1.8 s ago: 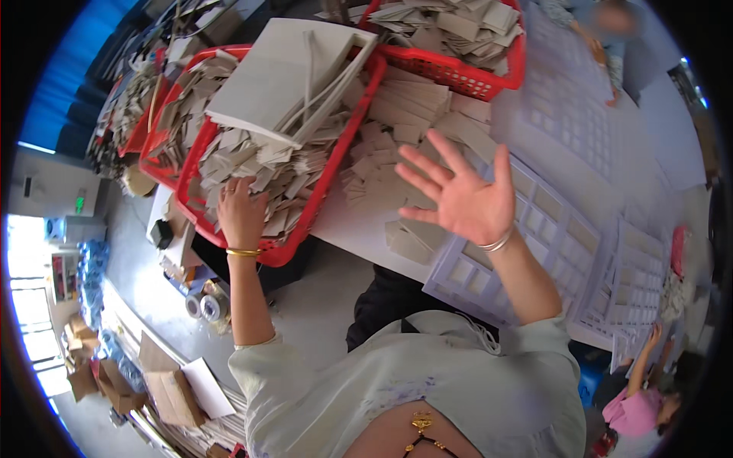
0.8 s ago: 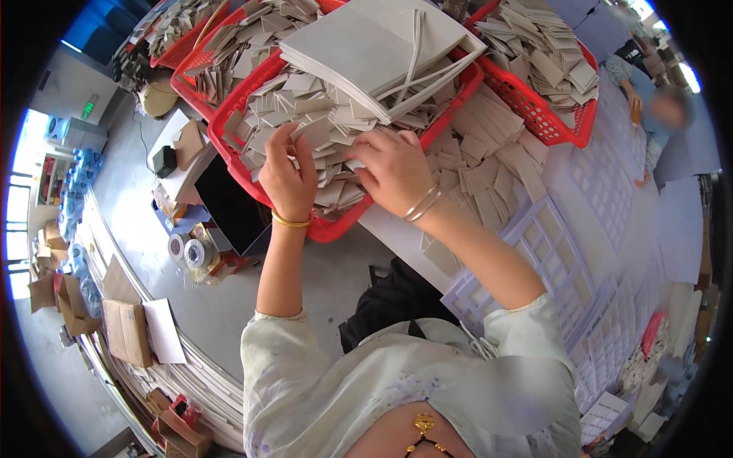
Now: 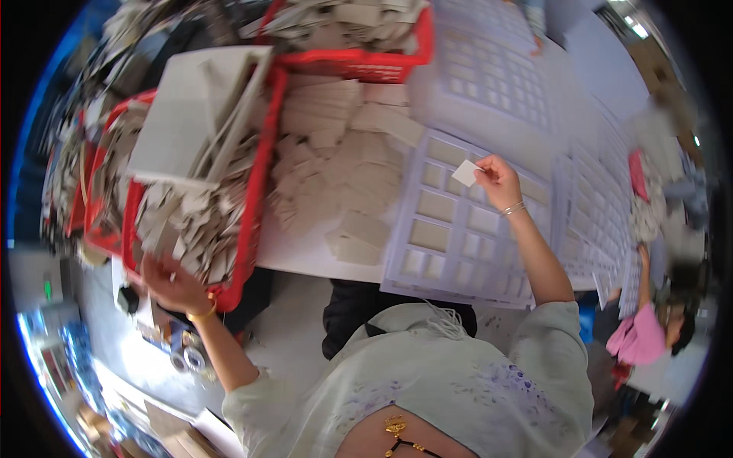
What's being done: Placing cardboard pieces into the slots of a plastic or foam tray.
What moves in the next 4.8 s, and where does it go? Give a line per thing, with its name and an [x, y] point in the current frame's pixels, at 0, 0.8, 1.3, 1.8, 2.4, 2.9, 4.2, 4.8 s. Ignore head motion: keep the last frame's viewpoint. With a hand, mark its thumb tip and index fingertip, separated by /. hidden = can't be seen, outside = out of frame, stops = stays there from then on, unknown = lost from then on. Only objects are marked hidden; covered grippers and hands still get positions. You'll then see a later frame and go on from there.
small cardboard piece: [164, 240] [472, 188] [468, 192] [471, 193] stops
small cardboard piece: [466, 173] [492, 198] stops
left hand: [162, 255]/[149, 252] [460, 179]/[463, 172] [464, 180]/[466, 178] [459, 197]/[465, 196] [358, 224]/[369, 218] [298, 237]/[298, 229] [313, 242]/[312, 232] [377, 225]/[378, 210]
right hand: [473, 172]/[476, 167] [491, 196]/[492, 191] [494, 206]/[494, 201] [489, 207]/[487, 204] [471, 208]/[470, 202] [405, 199]/[404, 196] [332, 140]/[329, 134] [396, 230]/[392, 206]

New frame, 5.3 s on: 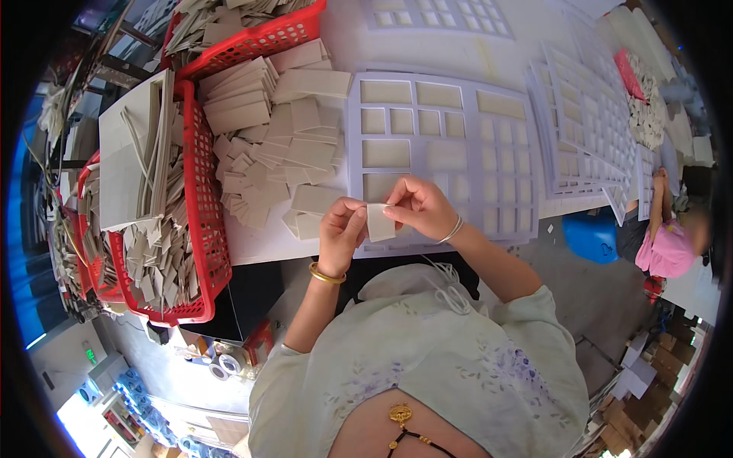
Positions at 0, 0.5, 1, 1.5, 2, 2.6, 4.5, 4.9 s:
white plastic slotted tray: [444, 158] [444, 158] [444, 158] [444, 158] [444, 158] [442, 161] [592, 126] [592, 126]
small cardboard piece: [383, 222] [401, 222] [401, 223] [399, 222] [399, 222] [399, 222] hidden hidden
long cardboard strip: [317, 82] [317, 82] [317, 82] [317, 82] [317, 82] [317, 82] [317, 75] [396, 48]
left hand: [358, 209]/[364, 210] [359, 218]/[358, 214] [363, 213]/[363, 210] [361, 229]/[371, 222] [357, 231]/[364, 214] [363, 248]/[351, 206] [368, 233]/[360, 205] [363, 233]/[357, 207]
right hand: [387, 212]/[392, 205] [411, 219]/[414, 212] [409, 217]/[409, 211] [411, 226]/[406, 220] [439, 218]/[438, 206] [533, 228]/[536, 224] [355, 91]/[357, 68] [431, 75]/[427, 46]

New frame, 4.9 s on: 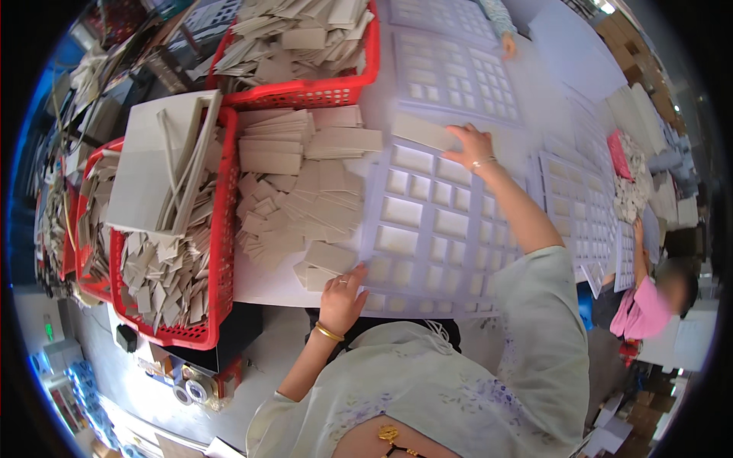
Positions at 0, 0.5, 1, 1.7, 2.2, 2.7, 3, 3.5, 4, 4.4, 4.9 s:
white plastic slotted tray: [447, 223] [447, 223] [444, 232] [447, 230] [437, 235] stops
long cardboard strip: [424, 132] [504, 191] stops
large rectangular cardboard piece: hidden hidden hidden hidden hidden [254, 77] [303, 52] [393, 143] [401, 159] [399, 156] [404, 164]
large rectangular cardboard piece: hidden hidden hidden hidden hidden [255, 76] [302, 49] [398, 140] [480, 144] [471, 161] [455, 174]
left hand: [363, 293]/[363, 269] [357, 297]/[359, 283] [357, 299]/[361, 286] [365, 289]/[365, 278] [373, 281]/[371, 271] [374, 280]/[373, 270] [371, 278]/[371, 268] [374, 166]/[359, 142] [380, 158]/[380, 141] [379, 152]/[380, 139] [380, 162]/[381, 147]
right hand: [445, 158]/[446, 131] [518, 208]/[518, 189] [514, 203]/[509, 187] [441, 110]/[438, 107] [254, 86]/[259, 72] [264, 69]/[269, 64] [320, 41]/[326, 40] [423, 123]/[424, 122] [497, 150]/[497, 150] [489, 165]/[490, 166] [472, 171]/[472, 171]

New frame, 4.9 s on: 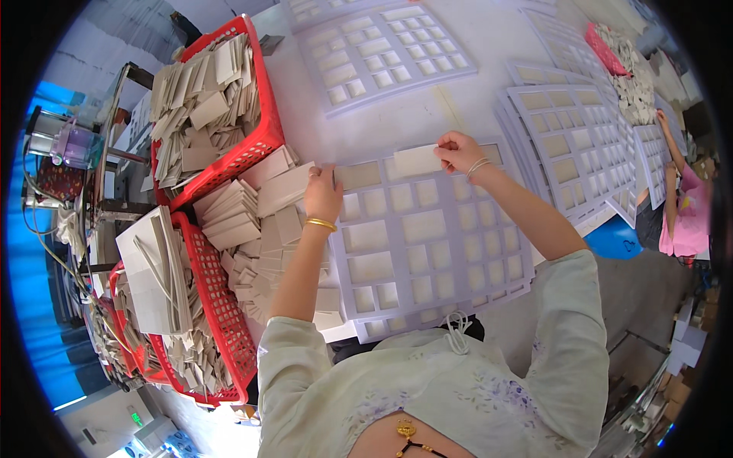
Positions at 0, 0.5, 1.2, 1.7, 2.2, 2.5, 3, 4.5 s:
large rectangular cardboard piece: [418, 160] [405, 166] [411, 164] hidden hidden hidden hidden [404, 172]
left hand: [337, 183]/[331, 167] [341, 193]/[344, 186] [307, 296]/[308, 288] [274, 321]/[271, 317] [209, 377]/[202, 375] [223, 381]/[206, 375] [207, 368]/[206, 366] [328, 239]/[322, 230]
right hand: [434, 150]/[436, 148] [421, 158]/[421, 150] [436, 154]/[428, 156] [396, 160]/[387, 156] [285, 263]/[280, 264] [297, 272]/[293, 273] [328, 272]/[324, 272] [386, 208]/[383, 199]

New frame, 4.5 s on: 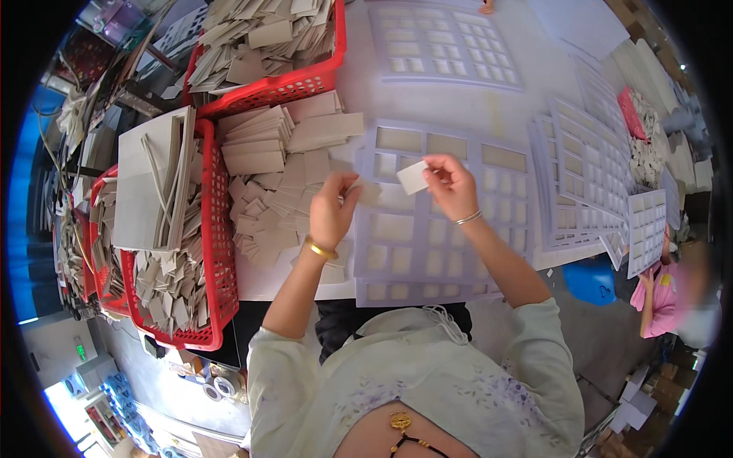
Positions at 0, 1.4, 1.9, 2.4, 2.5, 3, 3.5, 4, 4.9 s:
small cardboard piece: [368, 192] [384, 166] stops
small cardboard piece: hidden hidden hidden hidden [163, 308] [298, 249] [427, 202] [432, 170] [435, 171]
small cardboard piece: hidden hidden hidden hidden [163, 311] [303, 254] [429, 216] [484, 165] [452, 176]
left hand: [358, 188]/[354, 178] [259, 274]/[265, 265] [169, 301]/[163, 297] [173, 293]/[170, 289] [168, 295]/[164, 293] [287, 251]/[279, 242] [420, 205]/[416, 193] [422, 162]/[424, 159] [394, 208]/[406, 205]
right hand: [424, 173]/[423, 165] [417, 172]/[417, 173] [422, 170]/[422, 170] [421, 170]/[421, 170] [420, 171]/[420, 171] [359, 217]/[352, 207] [436, 201]/[434, 206] [496, 165]/[493, 160] [456, 173]/[456, 174]

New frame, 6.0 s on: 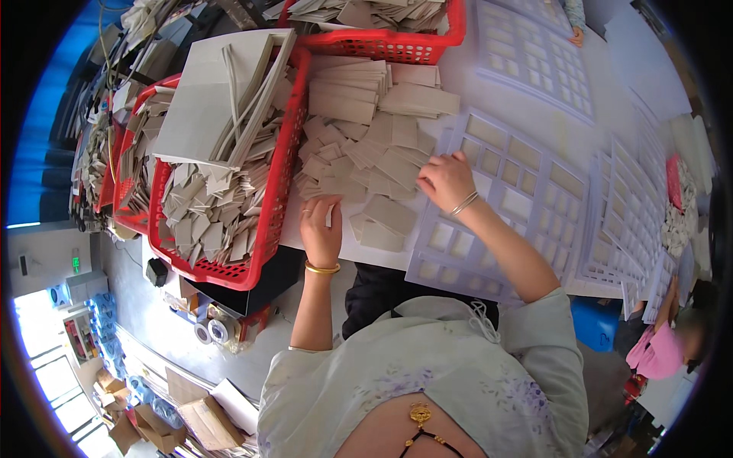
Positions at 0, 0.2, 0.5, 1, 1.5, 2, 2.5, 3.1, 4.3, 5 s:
medium rectangular cardboard piece: [387, 218] [387, 218] [387, 218] [383, 202] [431, 190] [460, 210] stops
medium rectangular cardboard piece: [391, 213] [391, 213] [391, 213] [386, 200] [498, 173] [496, 184] [466, 183] stops
left hand: [337, 205]/[339, 199] [352, 218]/[350, 208] [371, 217]/[365, 203] [361, 203]/[357, 197] [402, 191]/[400, 177] [437, 206]/[434, 194] [436, 221]/[438, 218] [362, 189]/[362, 182] [331, 143]/[324, 142] [333, 152]/[328, 145]
right hand: [422, 182]/[427, 180] [413, 195]/[416, 181] [403, 221]/[410, 199] [400, 224]/[408, 211] [506, 183]/[508, 173] [509, 189]/[511, 182] [477, 182]/[477, 179] [468, 198]/[464, 197] [422, 176]/[426, 153] [356, 150]/[360, 147]

